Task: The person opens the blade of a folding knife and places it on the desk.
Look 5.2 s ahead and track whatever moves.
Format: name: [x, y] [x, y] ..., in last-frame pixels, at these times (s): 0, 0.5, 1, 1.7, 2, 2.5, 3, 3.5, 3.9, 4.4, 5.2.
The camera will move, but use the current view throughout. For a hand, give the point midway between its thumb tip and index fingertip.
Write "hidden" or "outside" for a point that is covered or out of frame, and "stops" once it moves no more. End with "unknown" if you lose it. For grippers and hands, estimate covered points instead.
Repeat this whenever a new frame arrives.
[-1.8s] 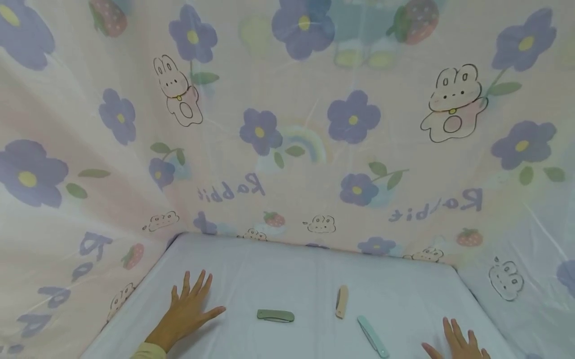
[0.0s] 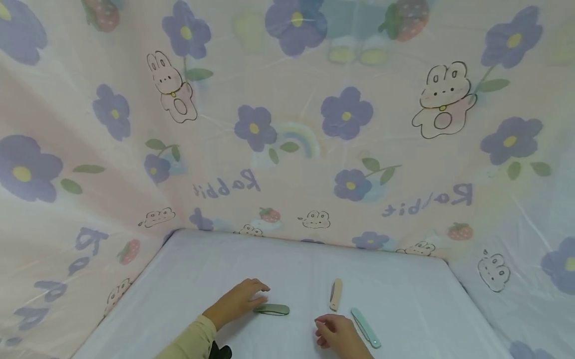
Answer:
green folding knife: [273, 309] [275, 309] [278, 310] [283, 311] [287, 300] [293, 286] stops
left hand: [270, 298] [280, 304] [282, 311] [286, 313] [290, 300] [299, 278] [304, 277] [305, 276] [304, 276] [301, 276] [297, 274]
right hand: [317, 328] [291, 330] [286, 325] [288, 322] [293, 309] [302, 283] [306, 280] [307, 282] [310, 283] [312, 283] [320, 283]

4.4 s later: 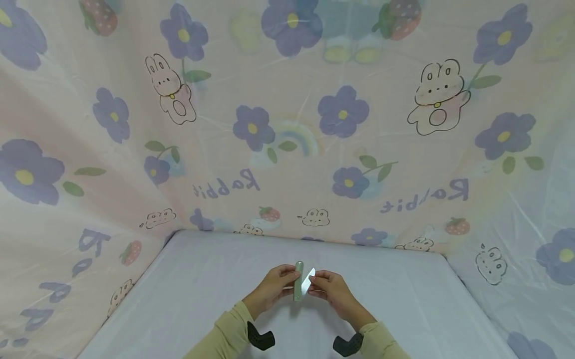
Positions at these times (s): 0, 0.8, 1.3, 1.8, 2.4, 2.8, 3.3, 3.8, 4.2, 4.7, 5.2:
green folding knife: [299, 282] [297, 281] [296, 279] [294, 277] [293, 276] [291, 273] [290, 273] [287, 266] [285, 259] [280, 257] [276, 259]
left hand: [301, 273] [297, 272] [292, 270] [284, 268] [279, 269] [277, 269] [274, 269] [271, 264] [268, 258] stops
right hand: [312, 280] [320, 280] [322, 280] [323, 279] [321, 280] [316, 279] [314, 279] [313, 272] [308, 266] [301, 263] [298, 265]

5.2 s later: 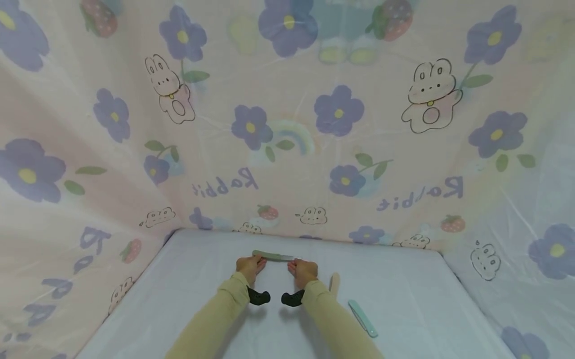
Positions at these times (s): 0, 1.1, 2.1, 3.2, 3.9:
left hand: [262, 258] [261, 256] [290, 237] [336, 277] [339, 288]
right hand: [296, 262] [296, 262] [329, 251] [354, 278] [346, 282]

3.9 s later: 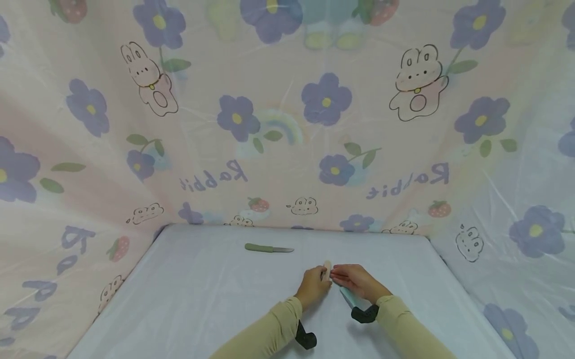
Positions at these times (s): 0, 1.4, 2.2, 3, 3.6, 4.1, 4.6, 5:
peach folding knife: [327, 272] [313, 262] [313, 265] [309, 268] [308, 273] [306, 280] [303, 283] [301, 281]
left hand: [331, 278] [317, 259] [315, 263] [311, 266] [310, 270] [308, 272] stops
right hand: [337, 271] [325, 260] [319, 261] [316, 265] [317, 267] [314, 272] stops

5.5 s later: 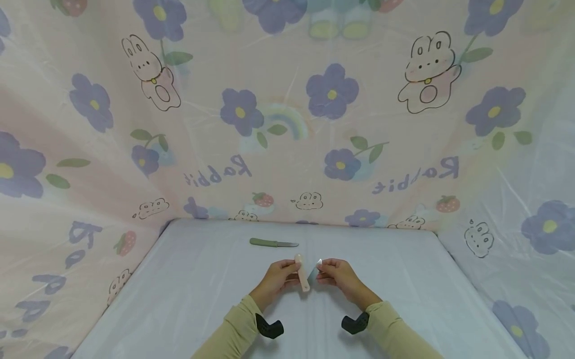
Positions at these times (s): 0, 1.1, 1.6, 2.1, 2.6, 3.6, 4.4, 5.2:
peach folding knife: [304, 276] [297, 269] [297, 267] [296, 263] [293, 260] [288, 252] [284, 252] [282, 253]
left hand: [302, 265] [287, 260] [284, 260] [280, 260] [278, 259] [272, 251] [266, 253] [266, 254]
right hand: [321, 269] [324, 265] [323, 264] [322, 264] [319, 264] [315, 257] [307, 255] [306, 257]

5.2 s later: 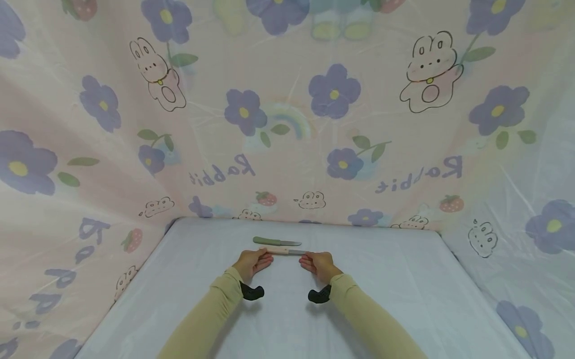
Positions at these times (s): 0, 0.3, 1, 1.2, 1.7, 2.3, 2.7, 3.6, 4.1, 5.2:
light blue folding knife: [360, 295] [360, 295] [360, 295] [360, 295] [360, 295] [360, 295] [360, 295] [360, 295] [357, 298] [342, 293]
left hand: [269, 252] [269, 253] [268, 253] [268, 253] [275, 252] [305, 254] [323, 264] [347, 291] [352, 296] [346, 292]
right hand: [308, 255] [308, 256] [308, 256] [309, 255] [321, 251] [364, 254] [377, 264] [375, 285] [370, 290] [350, 287]

